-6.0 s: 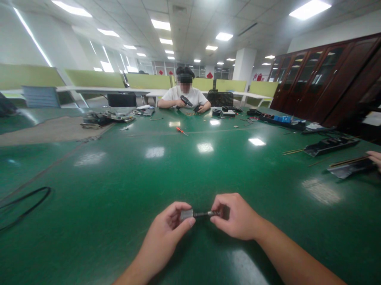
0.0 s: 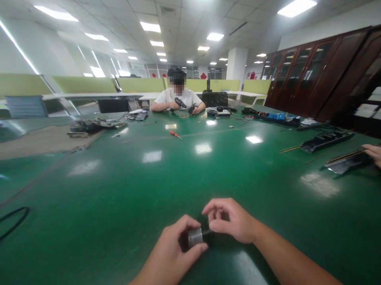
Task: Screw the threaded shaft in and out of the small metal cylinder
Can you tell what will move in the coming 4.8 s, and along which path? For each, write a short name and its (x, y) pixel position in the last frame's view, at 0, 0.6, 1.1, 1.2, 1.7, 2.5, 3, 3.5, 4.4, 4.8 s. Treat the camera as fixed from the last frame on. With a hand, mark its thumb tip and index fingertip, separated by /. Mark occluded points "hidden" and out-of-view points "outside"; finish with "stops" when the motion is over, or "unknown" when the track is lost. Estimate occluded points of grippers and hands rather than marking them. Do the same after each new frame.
right hand: (208, 226)/(203, 216) (212, 239)/(205, 231) (207, 235)/(205, 235) (208, 238)/(204, 233) (208, 237)/(207, 235) (209, 235)/(208, 235) (208, 235)/(208, 235) (208, 235)/(209, 234) stops

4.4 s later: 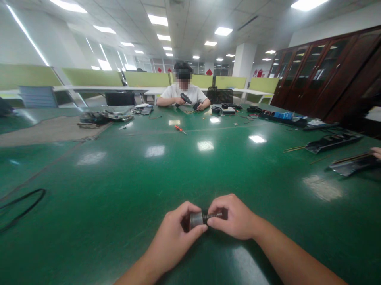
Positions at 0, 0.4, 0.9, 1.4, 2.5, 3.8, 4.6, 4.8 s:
small metal cylinder with threaded shaft: (197, 219) (197, 219) (196, 218) (196, 217) (196, 217) (194, 215) (193, 212) (192, 212)
left hand: (203, 226)/(201, 218) (204, 226)/(202, 218) (203, 225)/(201, 217) (203, 224)/(200, 216) (202, 224)/(199, 216) (202, 221)/(198, 214) (201, 215)/(197, 210) (201, 214)/(198, 210)
right hand: (209, 222)/(211, 222) (209, 222)/(212, 222) (210, 221)/(211, 221) (211, 220)/(211, 220) (212, 218)/(213, 219) (213, 217)/(214, 217) stops

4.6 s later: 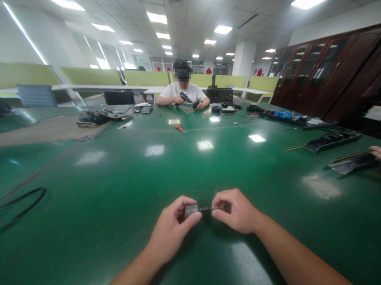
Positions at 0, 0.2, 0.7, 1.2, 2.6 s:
small metal cylinder with threaded shaft: (192, 211) (192, 211) (190, 209) (189, 208) (182, 203)
left hand: (200, 213)/(197, 208) (201, 213)/(197, 208) (199, 210)/(196, 207) (197, 209)/(194, 206) (189, 204)/(173, 214)

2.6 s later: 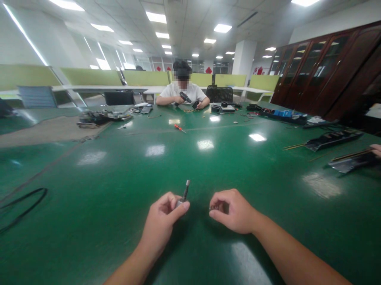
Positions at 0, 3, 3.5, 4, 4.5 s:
small metal cylinder with threaded shaft: (182, 203) hidden hidden (124, 215) (187, 210)
right hand: (211, 214)/(212, 214) (203, 225)/(197, 217) (203, 226)/(195, 211) (207, 198)/(203, 192) (208, 207)/(198, 188)

